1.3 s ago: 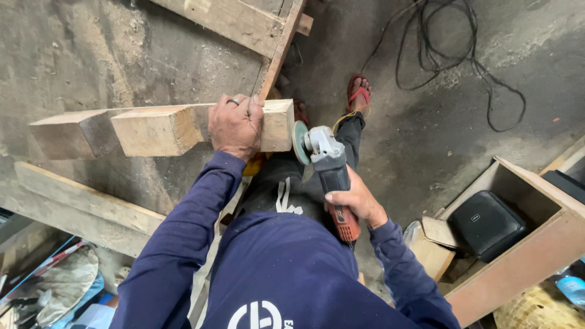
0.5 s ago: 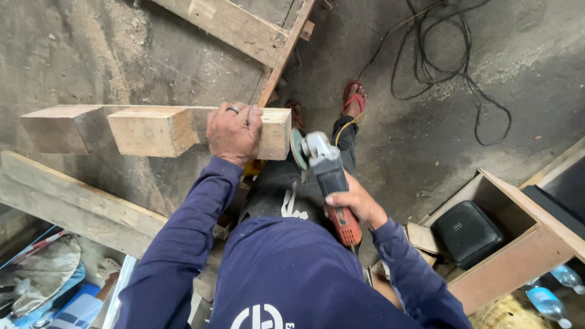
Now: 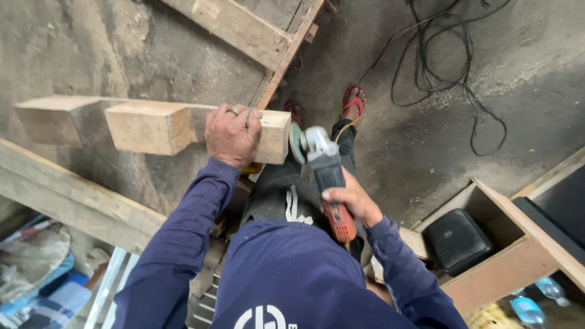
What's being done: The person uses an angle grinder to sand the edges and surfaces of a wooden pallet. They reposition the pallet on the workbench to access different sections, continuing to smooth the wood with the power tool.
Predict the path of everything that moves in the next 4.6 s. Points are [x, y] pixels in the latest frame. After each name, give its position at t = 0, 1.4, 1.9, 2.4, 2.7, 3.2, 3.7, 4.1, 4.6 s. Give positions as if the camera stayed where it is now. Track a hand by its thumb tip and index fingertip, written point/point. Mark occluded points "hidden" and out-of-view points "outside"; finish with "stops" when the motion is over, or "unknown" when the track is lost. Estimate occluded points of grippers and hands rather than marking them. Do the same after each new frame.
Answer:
red and grey angle grinder: [330, 178] [332, 170] [332, 173] [334, 186] [329, 191] [329, 193] [327, 198] [335, 190] [336, 184]
pallet runner with three pale blocks: [151, 125] [159, 121] [161, 126] [168, 130] [167, 130] [168, 133] [171, 134] [172, 132] [174, 129]
left hand: [258, 112]/[255, 115] [259, 108]/[261, 112] [259, 112]/[261, 115] [261, 113]/[263, 118] [259, 109]/[263, 116] [259, 108]/[264, 115] [261, 109]/[265, 118] stops
right hand: [327, 193]/[321, 166] [330, 186]/[324, 160] [329, 190]/[324, 163] [327, 203]/[327, 169] [322, 210]/[325, 175] [319, 210]/[325, 175] [318, 217]/[323, 176] [329, 206]/[330, 170] [330, 202]/[328, 167]

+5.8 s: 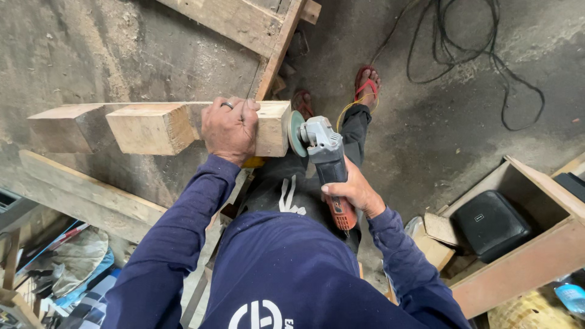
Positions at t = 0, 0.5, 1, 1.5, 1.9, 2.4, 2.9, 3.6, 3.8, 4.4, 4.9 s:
red and grey angle grinder: [332, 170] [336, 167] [332, 158] [343, 172] [334, 201] [334, 178] [331, 169] [328, 200] [332, 190] [357, 198] [357, 204]
pallet runner with three pale blocks: [153, 127] [153, 122] [152, 123] [152, 117] [152, 123] [153, 123] [149, 123] [155, 127] [157, 129] [173, 117] [197, 134]
left hand: [251, 103]/[255, 107] [253, 100]/[256, 104] [252, 102]/[256, 107] [254, 101]/[257, 103] [255, 102]/[253, 107] [253, 101]/[254, 105] [252, 106]/[253, 110] [250, 103]/[252, 111] [251, 106]/[250, 115] [249, 130]/[245, 121] [338, 258]/[327, 227]
right hand: [327, 189]/[323, 152] [331, 186]/[328, 155] [326, 175]/[323, 142] [336, 192]/[336, 160] [331, 223]/[325, 180] [330, 196]/[324, 163] [328, 187]/[324, 159] [323, 223]/[325, 179] [327, 209]/[325, 174] [345, 217]/[355, 188] [345, 220]/[345, 199]

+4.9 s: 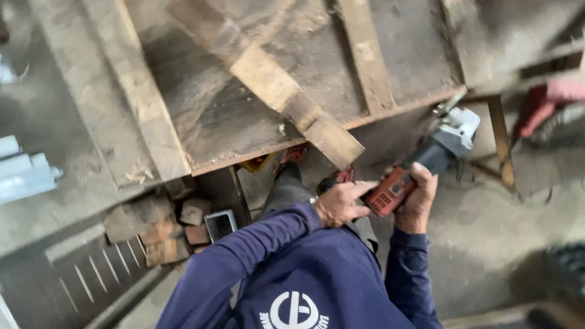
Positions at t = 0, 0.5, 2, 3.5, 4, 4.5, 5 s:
red and grey angle grinder: [428, 161] [428, 142] [338, 110] [264, 101] [266, 101] [251, 101] [353, 184]
pallet runner with three pale blocks: [266, 78] [266, 78] [234, 92] [108, 107] [135, 108] [128, 147] [128, 147]
left hand: [369, 212]/[376, 181] [383, 222]/[376, 188] [225, 92]/[177, 100] [63, 129]/[14, 120] [73, 126]/[23, 119] [111, 119]/[95, 110] [288, 213]/[301, 189]
right hand: [415, 168]/[410, 161] [406, 169]/[410, 157] [284, 134]/[296, 114] [207, 125]/[222, 108] [208, 127]/[223, 111] [193, 124]/[203, 105] [304, 198]/[322, 172]

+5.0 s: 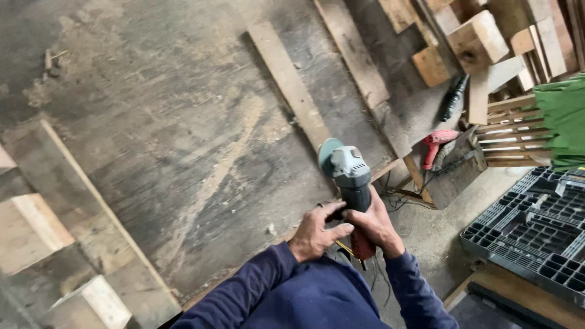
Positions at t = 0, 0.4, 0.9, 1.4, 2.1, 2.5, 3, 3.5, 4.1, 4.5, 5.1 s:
red and grey angle grinder: [356, 196] [411, 168] [423, 121] [420, 101] [520, 54] stops
pallet runner with three yellowish blocks: [452, 18] [452, 18] [452, 18] [452, 18] [452, 18] [406, 31] [373, 69] [326, 152] [308, 137] [297, 135] [293, 135]
left hand: [348, 224]/[343, 200] [421, 198]/[403, 174] [443, 141]/[413, 125] [437, 120]/[409, 108] outside outside [401, 21]/[388, 31] [325, 167]/[309, 171] [326, 177]/[279, 168] [312, 169]/[271, 155] [298, 162]/[266, 152]
right hand: [345, 211]/[350, 182] [408, 183]/[412, 159] [422, 131]/[427, 112] [425, 114]/[428, 97] [497, 24]/outside [487, 36]/[486, 5] [467, 86]/[464, 45] [411, 121]/[372, 115] [344, 91]/[310, 91] [328, 87]/[297, 88] [319, 82]/[285, 87]

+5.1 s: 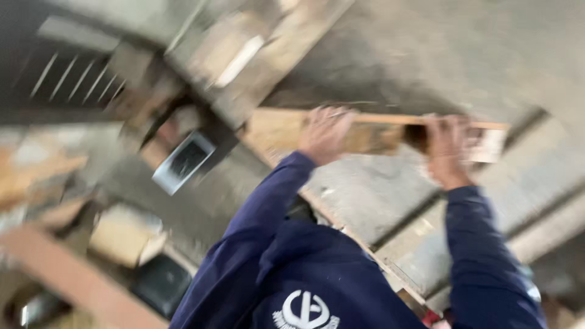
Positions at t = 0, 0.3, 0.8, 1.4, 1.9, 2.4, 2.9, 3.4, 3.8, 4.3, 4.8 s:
pallet runner with three yellowish blocks: [375, 134] [378, 152] [381, 157] [381, 157] [381, 157] [381, 157] [381, 157] [381, 157] [381, 157] [381, 157] [383, 150]
pallet runner with stained mottled board: [505, 210] [505, 210] [505, 210] outside [573, 184] [560, 153] outside stops
left hand: [345, 146]/[350, 110] [348, 175]/[361, 127] [532, 288]/[575, 276] outside outside [566, 204]/[538, 164] [498, 275]/[491, 266] [412, 321]/[409, 309] [383, 320]/[381, 306] [385, 190]/[423, 139] [379, 165]/[420, 134]
right hand: [437, 148]/[425, 112] [416, 173]/[422, 137] [556, 278]/[577, 271] outside outside [543, 197]/[584, 163] [475, 274]/[508, 248] outside/[427, 318] [366, 319]/[373, 304] [345, 282]/[348, 267] [358, 274]/[361, 264]

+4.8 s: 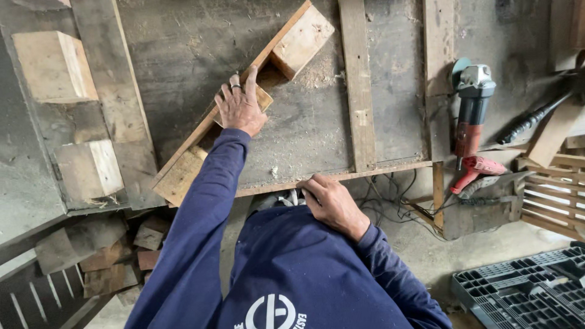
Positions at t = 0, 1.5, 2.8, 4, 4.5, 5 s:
pallet runner with three yellowish blocks: [241, 102] [219, 140] [211, 144] [234, 139] stops
left hand: [262, 114]/[250, 66] [178, 205]/[127, 176] [203, 211]/[173, 206] [326, 173]/[322, 184] [383, 155]/[375, 151] [387, 166]/[377, 151]
right hand: [306, 195]/[300, 185] [261, 92]/[261, 71] [256, 88]/[260, 78] [339, 173]/[329, 161] [458, 123]/[484, 107] [463, 133]/[462, 130]

